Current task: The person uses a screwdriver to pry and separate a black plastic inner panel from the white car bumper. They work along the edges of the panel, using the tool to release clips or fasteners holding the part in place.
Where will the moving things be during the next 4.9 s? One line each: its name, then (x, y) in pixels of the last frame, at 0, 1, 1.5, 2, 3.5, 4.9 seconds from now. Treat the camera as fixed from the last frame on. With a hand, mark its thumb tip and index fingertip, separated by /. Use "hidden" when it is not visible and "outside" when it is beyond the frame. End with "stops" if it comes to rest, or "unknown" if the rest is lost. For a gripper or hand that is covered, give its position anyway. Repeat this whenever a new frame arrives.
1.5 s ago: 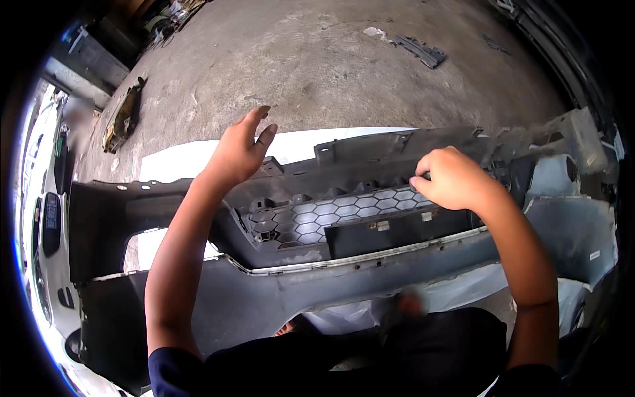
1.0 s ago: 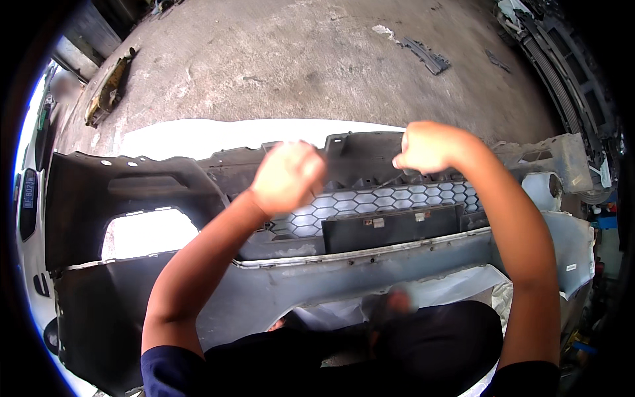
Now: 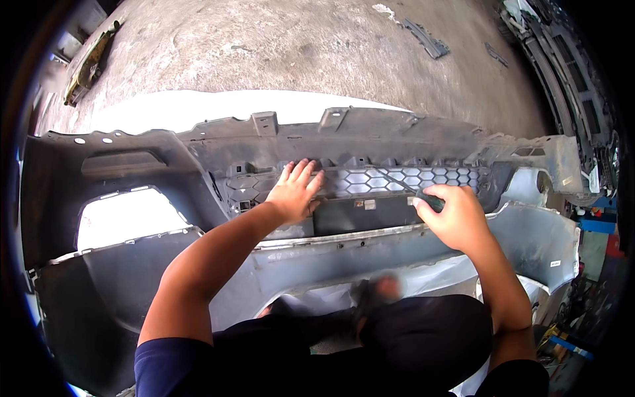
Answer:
green-handled screwdriver: (415, 193) (407, 218) (404, 217) (416, 208) (433, 169) (434, 198)
left hand: (317, 202)/(321, 172) (308, 222)/(317, 195) (200, 190)/(196, 199) (165, 187)/(158, 219) (317, 247)/(311, 257) (159, 206)/(168, 228)
right hand: (418, 203)/(429, 192) (418, 250)/(420, 234) (419, 251)/(419, 236) (439, 231)/(436, 217) (448, 169)/(455, 161) (437, 178)/(442, 183)

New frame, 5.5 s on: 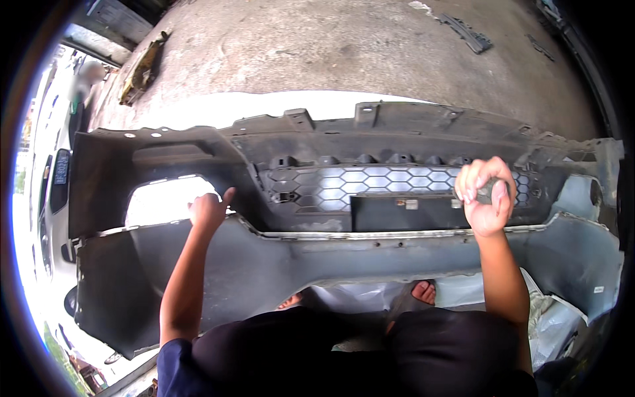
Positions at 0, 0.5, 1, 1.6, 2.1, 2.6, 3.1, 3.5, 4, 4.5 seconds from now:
green-handled screwdriver: (476, 191) (474, 157) (484, 143) (492, 179) (518, 195) (519, 187) (487, 175) (467, 227) (546, 196) (531, 162)
left hand: (235, 192)/(217, 209) (233, 192)/(215, 208) (228, 192)/(215, 206) (209, 193)/(200, 207) (208, 186)/(195, 204) (205, 187)/(195, 205) (198, 195)/(192, 211) (208, 189)/(199, 204) stops
right hand: (497, 182)/(480, 186) (494, 142)/(476, 154) (511, 114)/(492, 127) (479, 167)/(479, 163) (553, 194)/(524, 188) (552, 184)/(525, 181) (547, 193)/(513, 176) (474, 252)/(476, 217) (577, 187)/(567, 187) (557, 139)/(550, 152)

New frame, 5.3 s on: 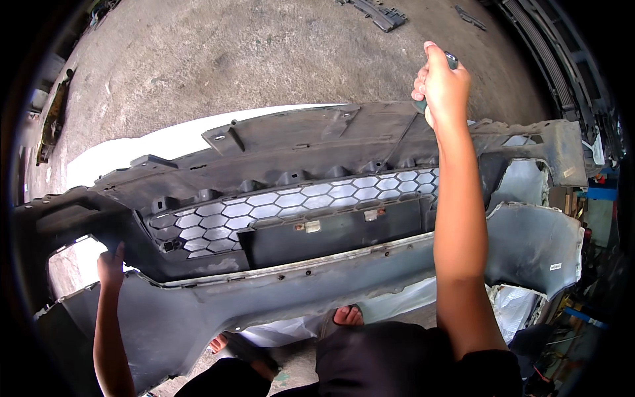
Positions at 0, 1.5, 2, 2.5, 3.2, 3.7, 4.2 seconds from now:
green-handled screwdriver: (419, 109) (454, 169) (453, 144) (455, 187) (432, 233) (416, 237) (450, 167)
car bumper with black grille panel: (270, 240) (271, 232) (280, 244) (282, 253) (275, 240) (272, 229) (273, 225)
right hand: (427, 46)/(428, 65) (469, 168)/(470, 162) (475, 145)/(478, 131) (478, 195)/(489, 185) (444, 262)/(452, 261) (422, 262)/(429, 261) (458, 160)/(474, 148)

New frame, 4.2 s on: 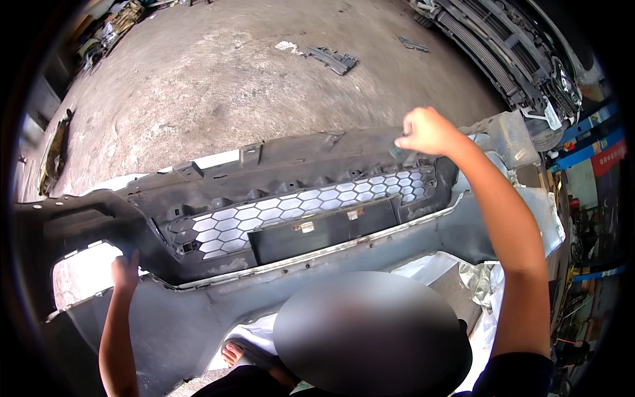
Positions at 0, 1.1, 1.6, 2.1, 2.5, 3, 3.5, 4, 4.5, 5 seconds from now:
green-handled screwdriver: (396, 151) (393, 138) (401, 137) (383, 178) (413, 153) (409, 154) (406, 146) (396, 148) (386, 157) (402, 153)
car bumper with black grille panel: (273, 240) (267, 247) (265, 249) (258, 257) (251, 262) (254, 262) (254, 264) (257, 266) (259, 271) (261, 259)
left hand: (135, 251)/(131, 267) (131, 256)/(126, 272) (127, 260)/(125, 275) (123, 265)/(121, 276) (121, 263)/(119, 279) (121, 263)/(119, 282) (121, 263)/(118, 284) (120, 266)/(118, 286) (121, 271)/(119, 286) (125, 263)/(123, 278)
right hand: (399, 143)/(410, 135) (407, 115)/(389, 130) (423, 114)/(403, 125) (395, 174)/(377, 173) (435, 142)/(409, 150) (435, 140)/(408, 150) (430, 129)/(407, 141) (423, 137)/(394, 144) (403, 159)/(381, 156) (434, 139)/(412, 144)

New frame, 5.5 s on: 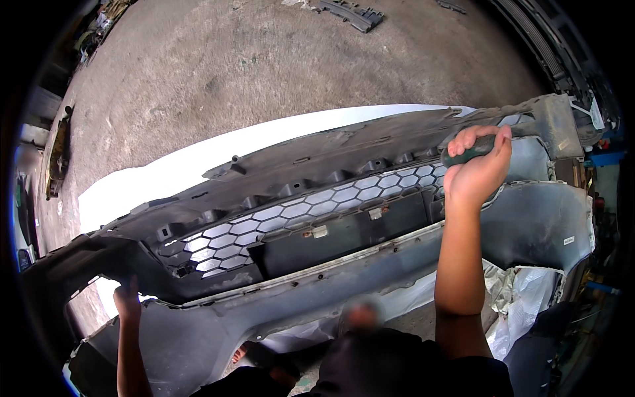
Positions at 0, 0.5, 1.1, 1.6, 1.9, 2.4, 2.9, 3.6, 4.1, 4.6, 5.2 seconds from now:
green-handled screwdriver: (451, 157) (445, 149) (433, 126) (437, 214) (430, 229) (416, 236) (411, 236) (444, 165) (424, 202) (468, 189) (445, 186)
car bumper with black grille panel: (276, 250) (279, 252) (272, 248) (278, 242) (279, 236) (278, 236) (278, 239) (279, 249) (277, 241) stops
left hand: (131, 276)/(133, 293) (132, 276)/(134, 291) (134, 272)/(134, 286) (137, 268)/(136, 283) (136, 265)/(134, 279) (136, 267)/(137, 279) (137, 270)/(138, 280) (138, 279)/(139, 297) (137, 269)/(138, 284) (137, 273)/(139, 286) (137, 273)/(137, 290)
right hand: (504, 130)/(480, 135) (502, 115)/(479, 122) (466, 87)/(458, 95) (474, 227)/(468, 215) (454, 250)/(450, 237) (429, 260)/(432, 247) (425, 265)/(426, 251) (464, 143)/(471, 147) (438, 207)/(445, 194) (490, 177)/(486, 174) (402, 187)/(406, 175)

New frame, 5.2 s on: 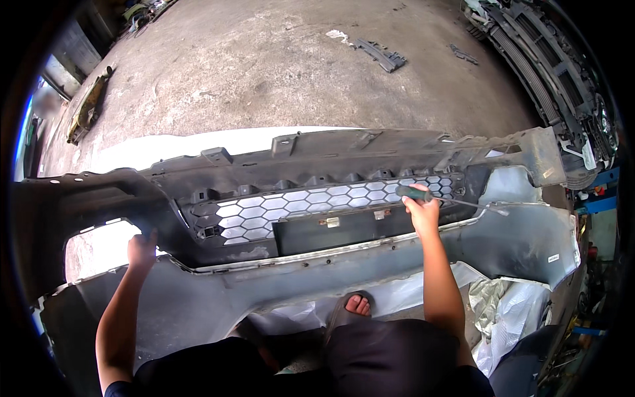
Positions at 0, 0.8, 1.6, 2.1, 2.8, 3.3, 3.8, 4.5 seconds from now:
green-handled screwdriver: (439, 198) (441, 186) (424, 212) (432, 207) (429, 209) (428, 207) (426, 180) (423, 176)
car bumper with black grille panel: (293, 233) (289, 235) (293, 233) (296, 231) (294, 231) (294, 232) (295, 235) (296, 252)
left hand: (153, 231)/(146, 248) (148, 236)/(144, 253) (154, 231)/(149, 248) (155, 231)/(150, 246) (155, 231)/(148, 247) (155, 231)/(147, 248) (151, 234)/(146, 250) (146, 247)/(143, 262)
right hand: (403, 196)/(408, 187) (409, 161)/(408, 163) (437, 233)/(440, 224) (445, 221)/(448, 206) (442, 228)/(446, 217) (443, 223)/(448, 211) (441, 186)/(447, 180) (461, 185)/(441, 170)

